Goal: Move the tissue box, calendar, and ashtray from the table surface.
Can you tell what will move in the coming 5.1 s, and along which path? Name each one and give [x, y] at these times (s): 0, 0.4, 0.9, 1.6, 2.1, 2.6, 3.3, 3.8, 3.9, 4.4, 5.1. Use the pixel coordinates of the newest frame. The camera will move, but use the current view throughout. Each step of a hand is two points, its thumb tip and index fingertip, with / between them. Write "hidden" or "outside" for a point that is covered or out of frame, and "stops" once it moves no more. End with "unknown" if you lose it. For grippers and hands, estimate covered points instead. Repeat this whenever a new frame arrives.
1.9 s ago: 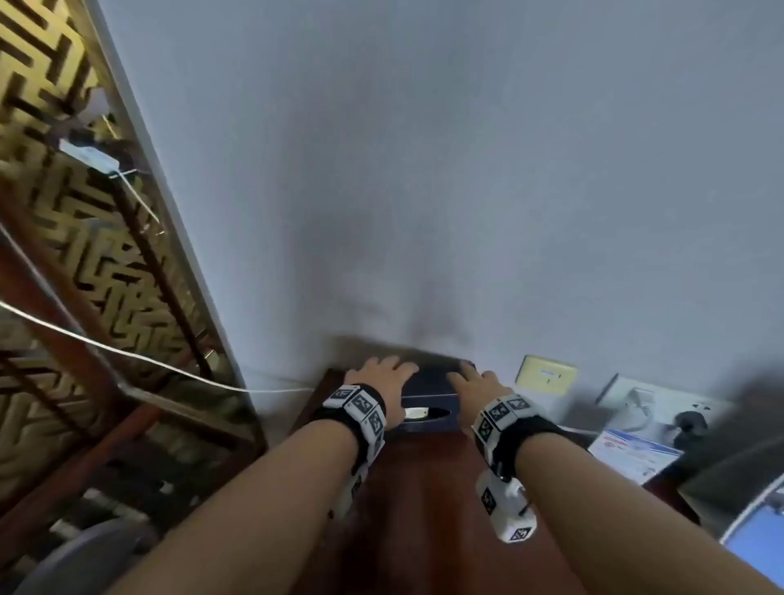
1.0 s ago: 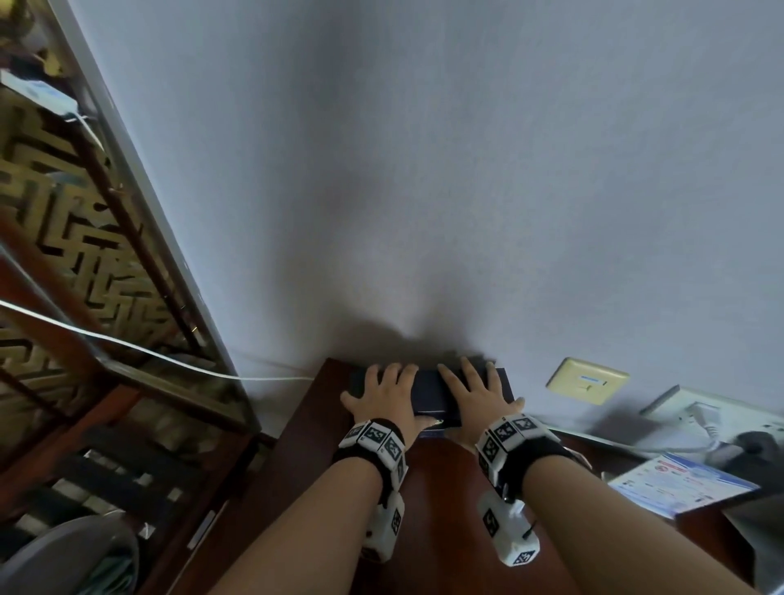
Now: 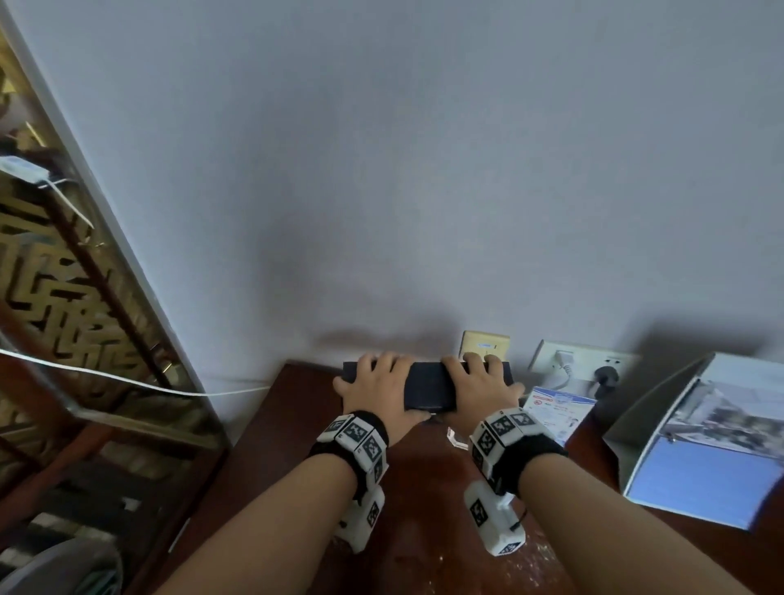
dark navy tissue box: [428, 385] [600, 464] outside outside outside outside outside outside outside outside outside
blue and white desk calendar: [710, 442] [710, 442] [710, 442] [710, 442] [710, 442] [710, 442] [710, 442] [710, 442] [710, 442] [710, 442] [751, 442]
left hand: [429, 408]/[411, 362] [599, 497]/[569, 423] outside outside outside outside outside outside outside outside [766, 418]/[728, 341]
right hand: [429, 411]/[441, 358] [598, 499]/[615, 422] outside outside outside outside outside outside outside outside outside

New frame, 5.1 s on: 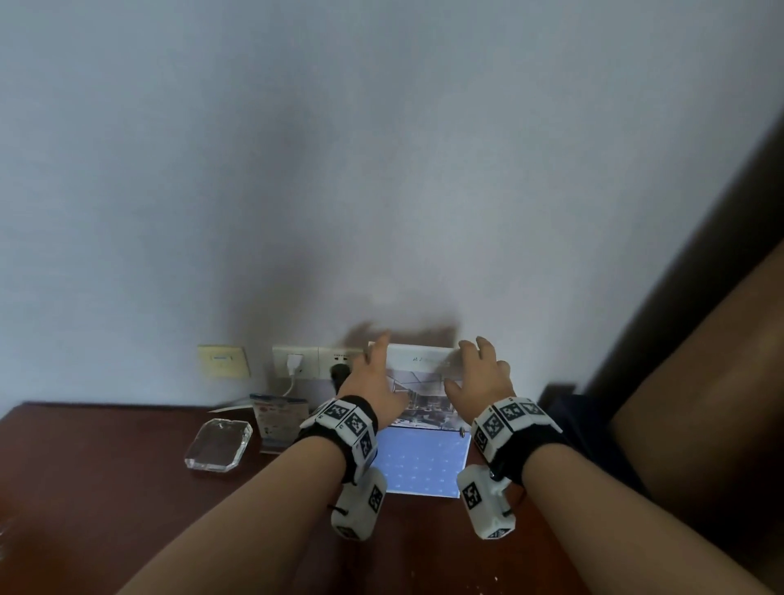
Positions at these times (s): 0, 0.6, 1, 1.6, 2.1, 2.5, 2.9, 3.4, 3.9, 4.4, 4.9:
blue and white desk calendar: [420, 417] [510, 428] [537, 431] [524, 416] [521, 404] [530, 404] [539, 403] [540, 399] [531, 417] stops
left hand: [405, 395]/[385, 330] [505, 403]/[494, 333] [557, 417]/[521, 328] [602, 440]/[559, 355] [578, 445]/[542, 359] [591, 449]/[552, 364] [573, 446]/[561, 365] [591, 470]/[573, 371] [532, 450]/[531, 374] [364, 450]/[352, 368] [245, 445]/[224, 384]
right hand: [449, 377]/[463, 343] [550, 395]/[565, 362] [604, 418]/[592, 380] [605, 424]/[585, 394] [577, 437]/[574, 385] [583, 422]/[581, 393] [583, 415]/[570, 399] [587, 448]/[611, 391] [547, 448]/[557, 371] [372, 444]/[366, 378] [279, 435]/[265, 381]

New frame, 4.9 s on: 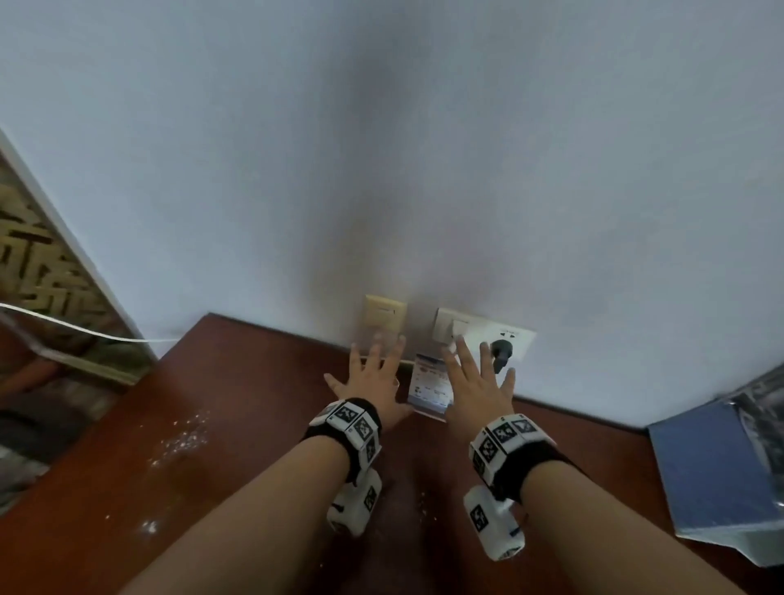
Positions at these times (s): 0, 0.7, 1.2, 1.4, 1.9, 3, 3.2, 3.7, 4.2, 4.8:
clear glass ashtray: [372, 391] [372, 391] [384, 397] [393, 407] [438, 417] outside outside outside outside outside
small acrylic sign stand with printed card: [430, 386] [430, 386] [430, 386] [433, 391] [478, 406] outside outside outside stops
left hand: [419, 405]/[401, 338] [400, 403]/[372, 355] [395, 427]/[379, 364] [399, 438]/[395, 368] [440, 459]/[453, 384] outside outside outside outside outside
right hand: [455, 404]/[445, 346] [446, 418]/[436, 356] [445, 376]/[432, 338] [454, 369]/[442, 359] [500, 382]/[496, 381] outside outside outside outside outside

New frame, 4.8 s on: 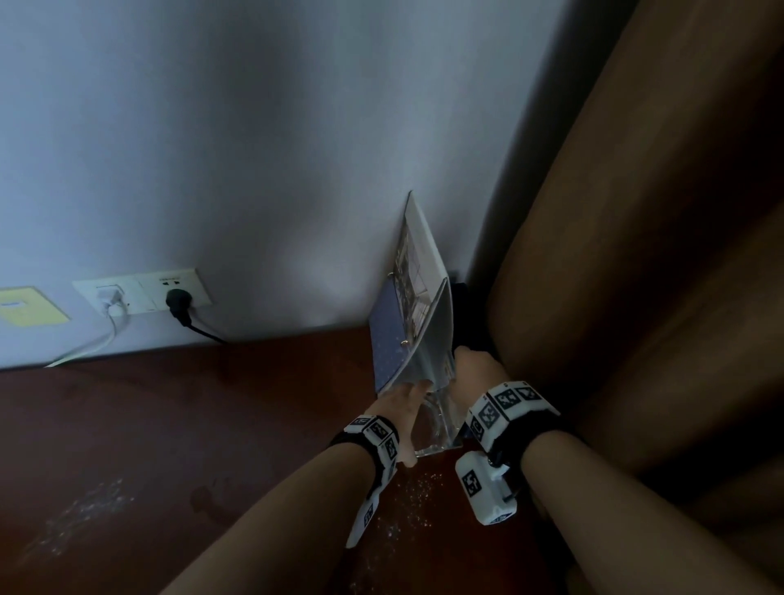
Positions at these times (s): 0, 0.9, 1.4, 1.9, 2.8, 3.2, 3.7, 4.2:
small acrylic sign stand with printed card: [454, 402] [451, 390] [451, 389] [448, 388] [448, 388] [448, 388] hidden hidden
left hand: [409, 462]/[428, 382] [411, 457]/[428, 386] [408, 461]/[430, 385] [430, 458]/[428, 377] [345, 397]/[328, 333] [34, 472]/[20, 397] outside unknown
right hand: [447, 375]/[457, 371] [442, 386]/[453, 343] [444, 388]/[452, 345] [433, 379]/[456, 340] [352, 372]/[383, 299] [69, 462]/[93, 368] outside outside

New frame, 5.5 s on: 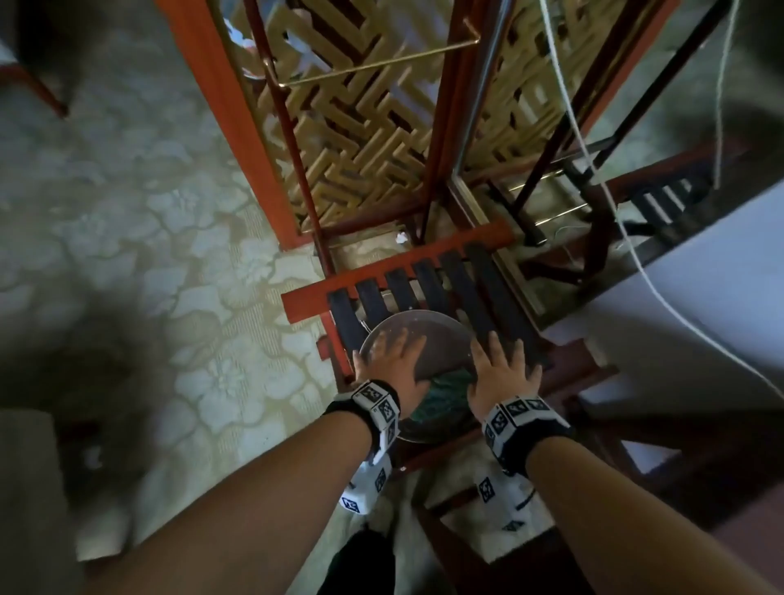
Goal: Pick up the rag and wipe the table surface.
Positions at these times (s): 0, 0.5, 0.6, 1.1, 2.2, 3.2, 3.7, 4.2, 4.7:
green striped rag: [441, 399] [441, 399] [441, 399] [428, 396] [550, 343] outside outside outside outside
left hand: [428, 381]/[421, 333] [420, 394]/[408, 382] [424, 395]/[407, 382] [415, 389]/[420, 379] [514, 320]/[539, 283] outside outside outside outside
right hand: [478, 386]/[474, 339] [447, 408]/[446, 372] [441, 411]/[442, 376] [441, 399]/[428, 362] [577, 360]/[581, 339] outside outside outside outside

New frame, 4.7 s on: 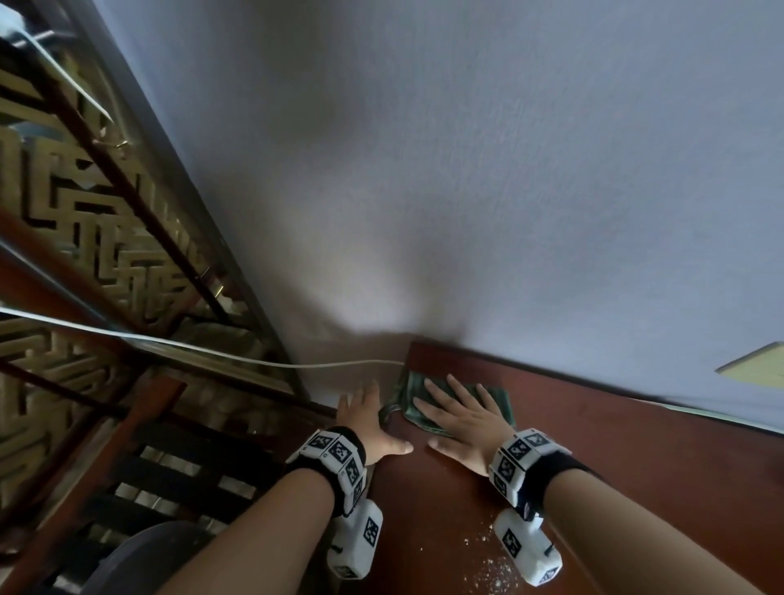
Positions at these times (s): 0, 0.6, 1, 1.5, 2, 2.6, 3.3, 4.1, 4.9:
green striped rag: [453, 406] [450, 400] [446, 477] [462, 390] [458, 393] [431, 479] [456, 486] [449, 490] outside
left hand: [410, 446]/[369, 379] [398, 471]/[375, 378] [392, 508]/[389, 404] [390, 497]/[391, 395] [391, 494]/[376, 398] [374, 514]/[362, 450] [425, 461]/[460, 428] [472, 525]/[486, 476] outside
right hand: [428, 439]/[413, 396] [416, 433]/[411, 387] [412, 512]/[393, 470] [445, 406]/[434, 377] [423, 420]/[420, 378] [462, 497]/[406, 458] [528, 462]/[514, 435] [522, 495]/[538, 449] [576, 523]/[580, 492]

